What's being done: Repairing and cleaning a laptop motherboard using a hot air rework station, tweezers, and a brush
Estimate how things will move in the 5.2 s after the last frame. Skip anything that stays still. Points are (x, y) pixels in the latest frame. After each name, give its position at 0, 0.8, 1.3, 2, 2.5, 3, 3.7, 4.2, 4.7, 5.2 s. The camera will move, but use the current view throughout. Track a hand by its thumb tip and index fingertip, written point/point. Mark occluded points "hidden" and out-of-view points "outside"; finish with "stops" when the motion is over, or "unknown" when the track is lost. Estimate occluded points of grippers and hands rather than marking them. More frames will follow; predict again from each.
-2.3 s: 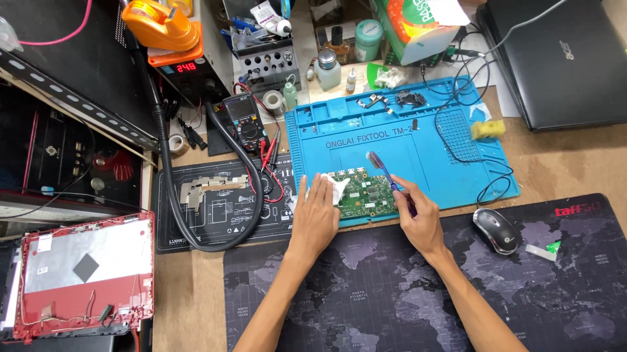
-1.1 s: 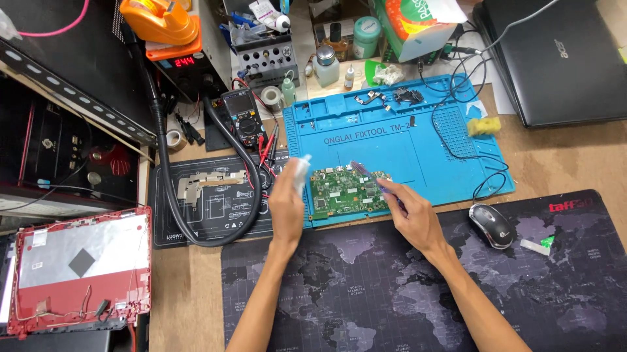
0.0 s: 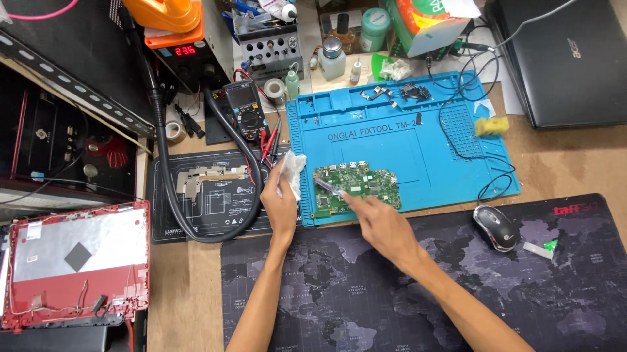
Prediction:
blue-purple toothbrush: (339, 195) (402, 178) stops
crumpled white tissue: (292, 172) (319, 186) (319, 184) (320, 186) (316, 182) (316, 183) (317, 186) (324, 185) (328, 185) (315, 178)
left hand: (282, 177)/(285, 158) (342, 204)/(340, 183) (342, 200)/(339, 179) (342, 201)/(339, 181) (337, 193)/(331, 174) (336, 194)/(331, 175) (340, 200)/(334, 182) (347, 198)/(345, 179) (352, 198)/(350, 181) (337, 187)/(332, 169)
right hand: (359, 209)/(344, 199) (409, 191)/(402, 178) stops

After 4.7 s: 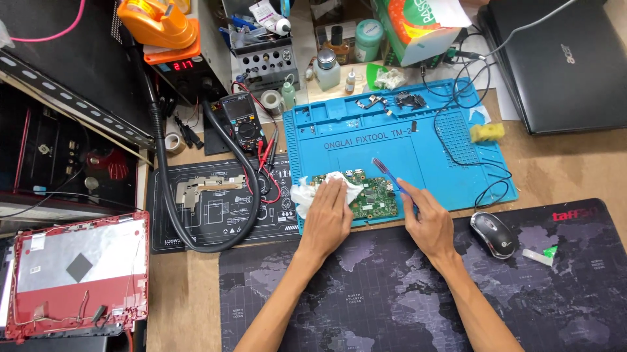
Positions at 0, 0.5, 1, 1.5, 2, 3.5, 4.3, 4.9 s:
blue-purple toothbrush: (396, 183) (396, 183) (395, 183) (396, 183) (396, 184) (395, 183) (333, 197) (348, 191)
crumpled white tissue: (324, 192) (312, 185) (314, 190) (322, 192) (315, 190) (312, 190) (293, 177) (298, 176)
left hand: (348, 204)/(346, 187) (333, 193)/(328, 176) (335, 201)/(330, 182) (343, 207)/(343, 187) (336, 203)/(332, 185) (327, 202)/(328, 186) (285, 181)/(291, 169) (290, 185)/(297, 171)
right hand: (403, 196)/(397, 185) (404, 196)/(397, 184) (403, 196)/(396, 185) (403, 197)/(397, 185) (404, 196)/(397, 184) (403, 196)/(396, 184) (351, 209)/(336, 202) (360, 205)/(345, 198)

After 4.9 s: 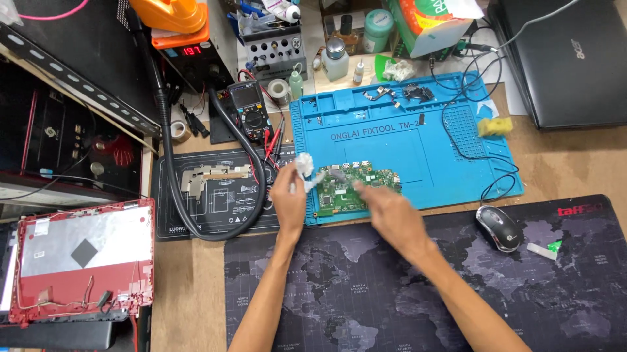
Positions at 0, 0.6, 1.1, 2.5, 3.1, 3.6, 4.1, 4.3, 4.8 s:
blue-purple toothbrush: (355, 184) (405, 179) (410, 183) (248, 31) hidden hidden hidden hidden hidden
crumpled white tissue: (305, 168) (315, 188) (315, 168) (317, 174) (317, 174) (312, 183) (412, 117) (442, 97) (442, 105)
left hand: (296, 177)/(303, 163) (325, 196)/(338, 180) (311, 168)/(302, 146) (298, 163)/(301, 152) (298, 160)/(300, 152) (298, 162)/(302, 172) (292, 162)/(307, 163) stops
right hand: (367, 198)/(351, 191) (406, 193)/(406, 177) (416, 193)/(411, 180) (258, 28)/(256, 8) (303, 120)/(288, 110) (309, 204)/(307, 180) (423, 124)/(419, 127) (431, 124)/(432, 100) (364, 212)/(375, 168)

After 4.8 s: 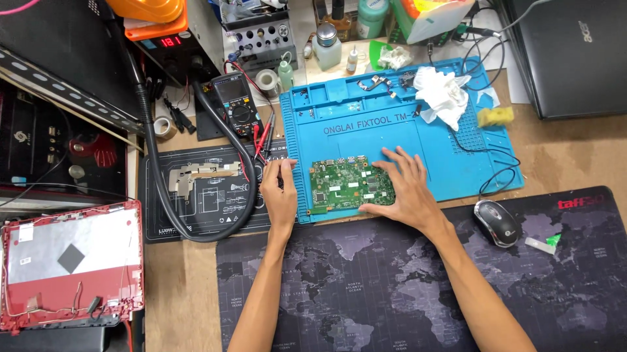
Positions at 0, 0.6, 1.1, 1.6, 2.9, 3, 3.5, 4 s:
green laptop motherboard: (352, 186) (351, 184) (355, 184) (271, 180) (194, 174) stops
left hand: (283, 161)/(296, 163) (279, 162)/(294, 164) (278, 181)/(292, 181) (181, 231)/(189, 220) (180, 230)/(189, 216) (179, 230)/(191, 218) (202, 226)/(215, 217) (323, 150)/(320, 138)
right hand: (359, 209)/(370, 163) (359, 206)/(377, 167) (389, 176)/(380, 163) (302, 201)/(295, 173) (209, 207)/(204, 191) (214, 204)/(205, 191) (319, 156)/(334, 180) (361, 140)/(353, 135)

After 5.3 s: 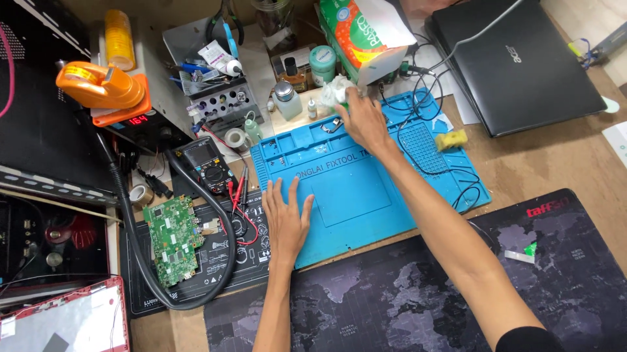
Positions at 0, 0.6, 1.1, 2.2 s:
right hand: (335, 105)/(346, 96) (405, 124)/(405, 112) (526, 110)/(533, 113) (540, 105)/(533, 103)

